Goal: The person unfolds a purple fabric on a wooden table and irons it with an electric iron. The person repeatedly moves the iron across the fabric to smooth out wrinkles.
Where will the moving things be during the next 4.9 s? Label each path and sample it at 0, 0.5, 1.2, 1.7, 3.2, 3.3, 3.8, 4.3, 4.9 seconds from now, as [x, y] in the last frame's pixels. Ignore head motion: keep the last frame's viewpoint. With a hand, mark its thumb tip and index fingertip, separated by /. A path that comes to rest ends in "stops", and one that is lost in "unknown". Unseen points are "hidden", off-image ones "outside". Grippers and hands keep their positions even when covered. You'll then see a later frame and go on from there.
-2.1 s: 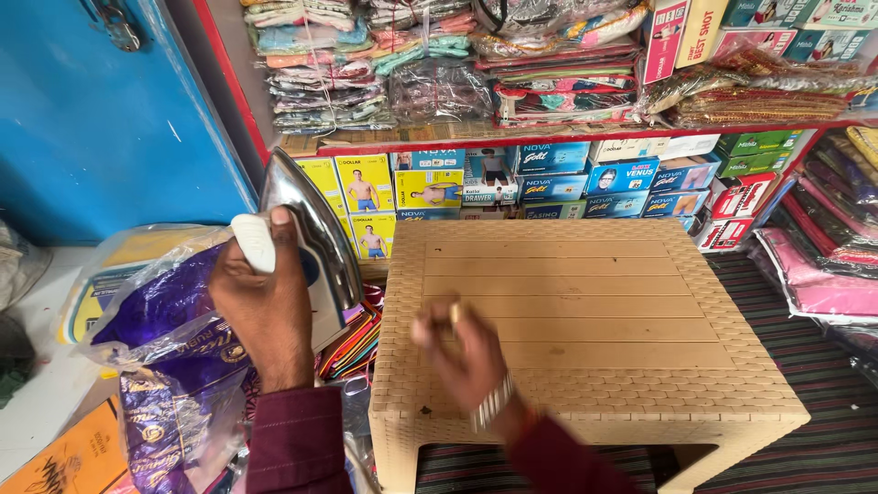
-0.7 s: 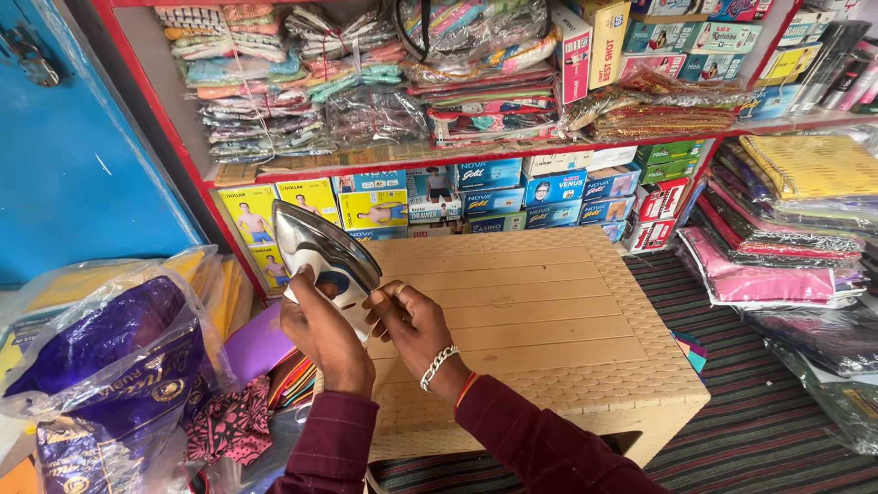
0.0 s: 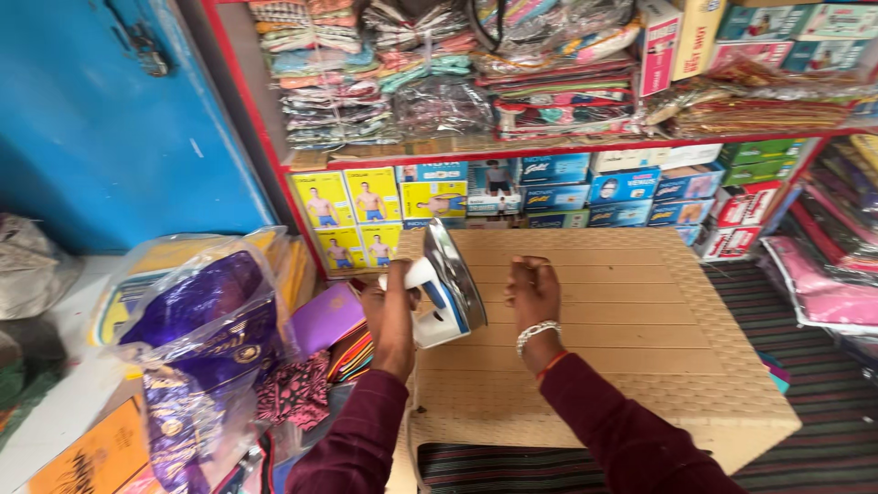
white and chrome electric iron: [438, 290] [405, 300] [437, 316] stops
light purple fabric: [327, 318] [327, 318] [327, 318] [327, 318] [329, 295] [308, 279] [285, 239] [606, 186] [715, 357]
left hand: [398, 262]/[414, 275] [368, 276]/[387, 295] [325, 281]/[351, 293] [318, 330]/[313, 330] [307, 281]/[303, 280] [286, 261]/[285, 259] [271, 152]/[272, 146] outside [717, 130]/[716, 126]
right hand: [515, 262]/[516, 266] [498, 276]/[497, 291] [457, 303]/[456, 324] [353, 372]/[336, 348] [307, 364]/[301, 351] [291, 369]/[283, 352] [379, 346]/[373, 319] [765, 113]/[778, 96] [787, 222]/[813, 248]

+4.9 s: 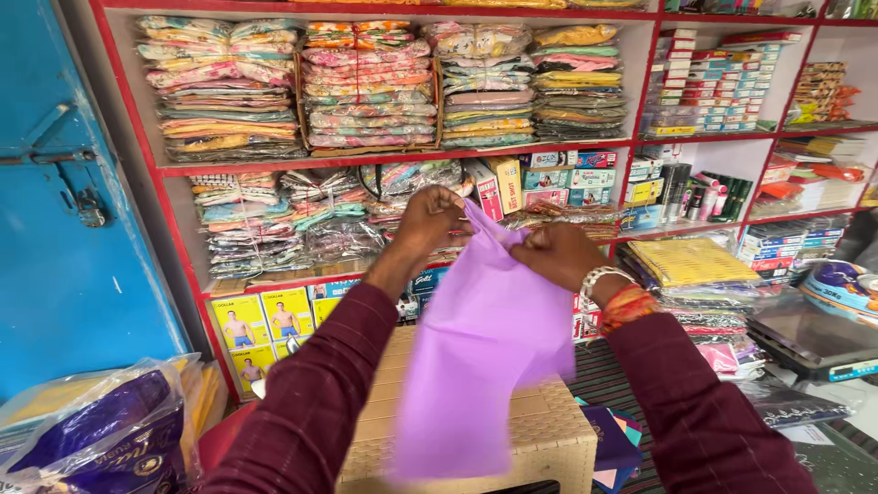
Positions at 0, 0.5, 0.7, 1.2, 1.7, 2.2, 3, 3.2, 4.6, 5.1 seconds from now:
light purple fabric: [480, 336] [489, 275] [478, 292] [516, 292] [498, 289] [484, 284] [482, 344] [498, 339] [496, 318] [493, 319]
left hand: [461, 208]/[461, 207] [447, 200]/[452, 204] [403, 228]/[415, 225] [521, 361]/[478, 297] [424, 293]/[419, 285] [477, 384]/[465, 319] [405, 351]/[401, 357] [458, 331]/[443, 329] [385, 283]/[371, 288] [417, 305]/[397, 304]
right hand: [509, 255]/[532, 270] [513, 275]/[530, 255] [531, 283]/[535, 269] [551, 284]/[553, 272] [568, 280]/[574, 252] [519, 279]/[525, 271] [570, 306]/[595, 300] [516, 356]/[534, 323] [652, 333]/[679, 363] [605, 348]/[590, 348]

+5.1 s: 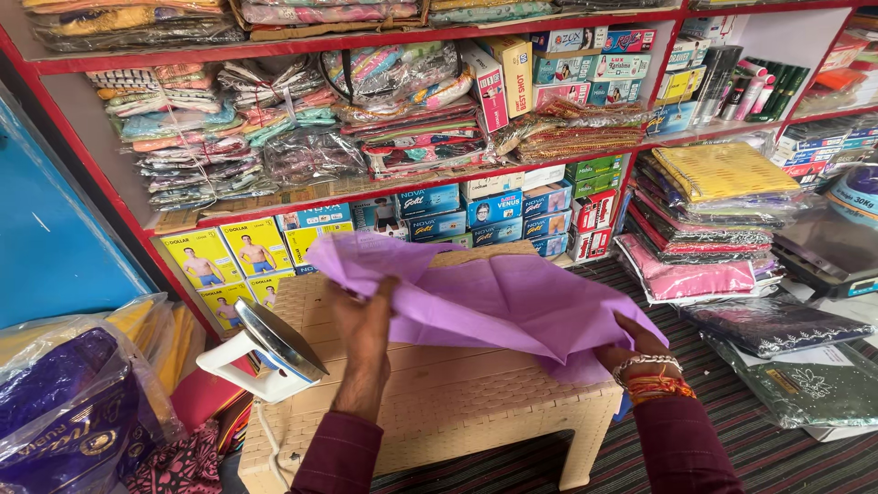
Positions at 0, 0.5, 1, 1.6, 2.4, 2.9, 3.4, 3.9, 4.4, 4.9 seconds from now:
light purple fabric: [491, 302] [515, 265] [515, 229] [518, 308] [474, 294] [472, 301] [444, 318] [491, 309] [514, 332] [492, 332]
left hand: [390, 279]/[365, 276] [382, 227]/[355, 218] [359, 242]/[336, 238] [374, 352]/[358, 352] [548, 366]/[485, 292] [449, 329]/[458, 308] [463, 316]/[458, 295] [548, 355]/[523, 301] [463, 372]/[424, 334] [455, 368]/[425, 327]
right hand: [617, 309]/[596, 305] [648, 260]/[640, 253] [657, 262]/[654, 261] [661, 299]/[647, 310] [551, 283]/[549, 272] [608, 232]/[610, 248] [519, 366]/[529, 322] [637, 322]/[635, 292] [690, 343]/[695, 332] [528, 339]/[522, 314]

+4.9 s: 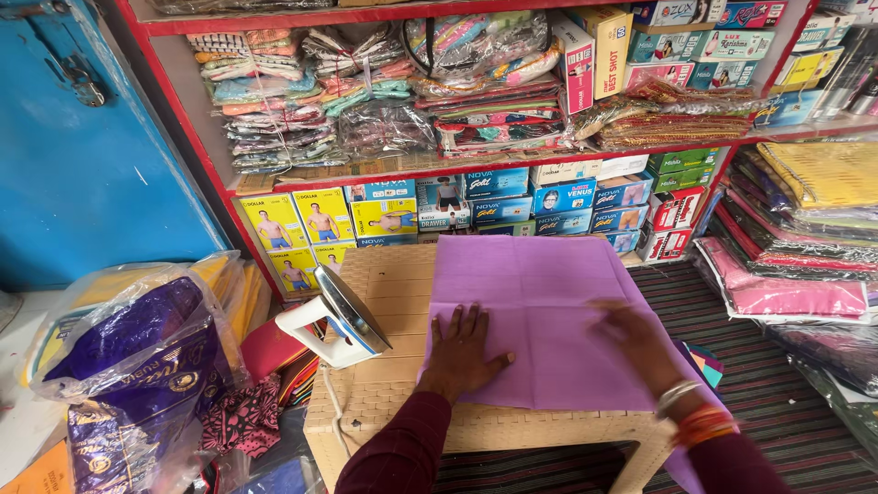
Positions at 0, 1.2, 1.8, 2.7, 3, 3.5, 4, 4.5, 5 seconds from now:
white and chrome electric iron: [336, 321] [336, 321] [341, 307] [310, 298] [294, 313] [293, 318] [298, 317] [300, 321] [306, 329]
light purple fabric: [556, 322] [559, 319] [555, 321] [506, 325] [517, 327] [525, 332] [514, 334] stops
left hand: [513, 355]/[483, 309] [344, 307]/[260, 251] [329, 303]/[323, 292] [315, 262]/[288, 262] [302, 277]/[285, 274] [304, 280]/[279, 288] [307, 280]/[282, 291] [309, 285]/[285, 296] [315, 289]/[293, 299]
right hand: [594, 335]/[589, 307] [452, 376]/[451, 364] [422, 332]/[426, 328] [349, 390]/[345, 362] [424, 368]/[438, 328] [450, 381]/[453, 331] [362, 419]/[363, 404] [360, 436]/[340, 424] [359, 435]/[351, 377]

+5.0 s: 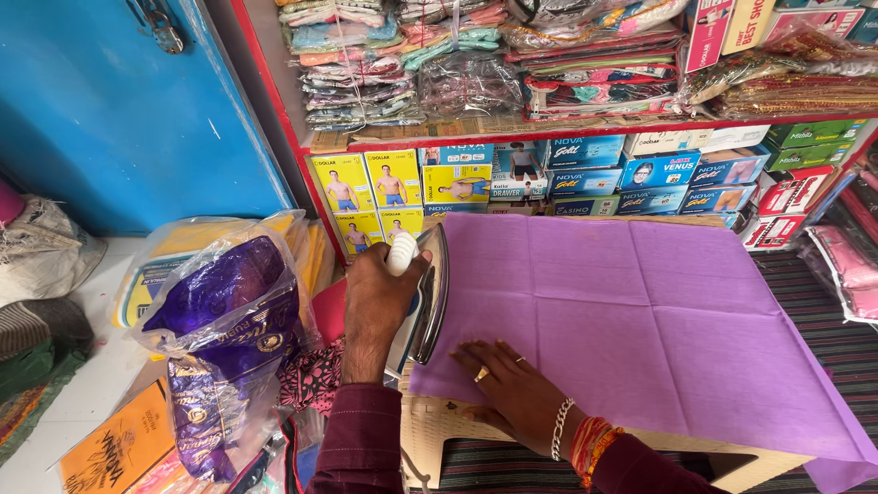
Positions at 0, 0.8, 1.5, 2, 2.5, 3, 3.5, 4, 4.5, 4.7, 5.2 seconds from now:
white and chrome electric iron: [418, 299] [441, 299] [489, 308] [518, 329] [504, 332] [501, 346] [498, 324] [460, 312] [446, 307] [443, 330] [451, 337]
left hand: [429, 257]/[403, 266] [455, 256]/[428, 267] [502, 270]/[480, 271] [535, 293]/[510, 288] [520, 293]/[496, 291] [522, 307]/[497, 306] [515, 287]/[488, 282] [472, 273]/[448, 269] [454, 271]/[432, 270] [449, 288]/[428, 286] [459, 298]/[434, 294]
right hand: [467, 412]/[458, 351] [526, 364]/[521, 341] [552, 349]/[544, 334] [549, 317]/[556, 286] [544, 317]/[559, 282] [547, 320]/[558, 283] [538, 327]/[539, 289] [531, 328]/[535, 290] [532, 330]/[530, 292] [533, 329]/[531, 291] [536, 329]/[544, 289]

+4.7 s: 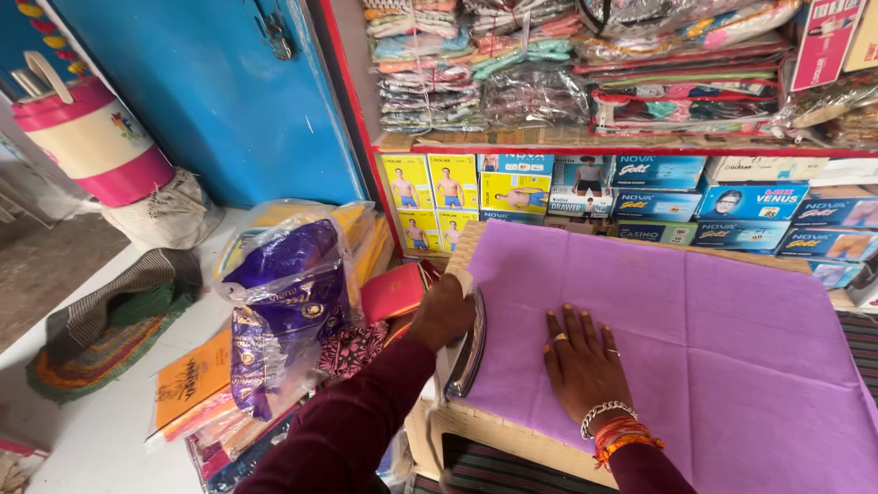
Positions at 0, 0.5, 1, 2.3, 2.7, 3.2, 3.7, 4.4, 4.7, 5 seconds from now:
white and chrome electric iron: [458, 333] [464, 341] [499, 327] [534, 312] [515, 356] [489, 347] [531, 303] [538, 289] [542, 306] [550, 271]
left hand: [472, 295]/[453, 289] [478, 305]/[456, 298] [520, 295]/[498, 286] [555, 278]/[531, 268] [543, 320]/[514, 303] [514, 313]/[489, 295] [547, 272]/[530, 263] [550, 254]/[536, 248] [562, 272]/[542, 263] [559, 239]/[548, 233]
right hand: [547, 349]/[553, 311] [551, 350]/[569, 312] [564, 352]/[581, 315] [572, 349]/[584, 314] [562, 345]/[575, 310] [559, 343]/[576, 306] [558, 343]/[577, 310] [562, 339]/[584, 307] stops

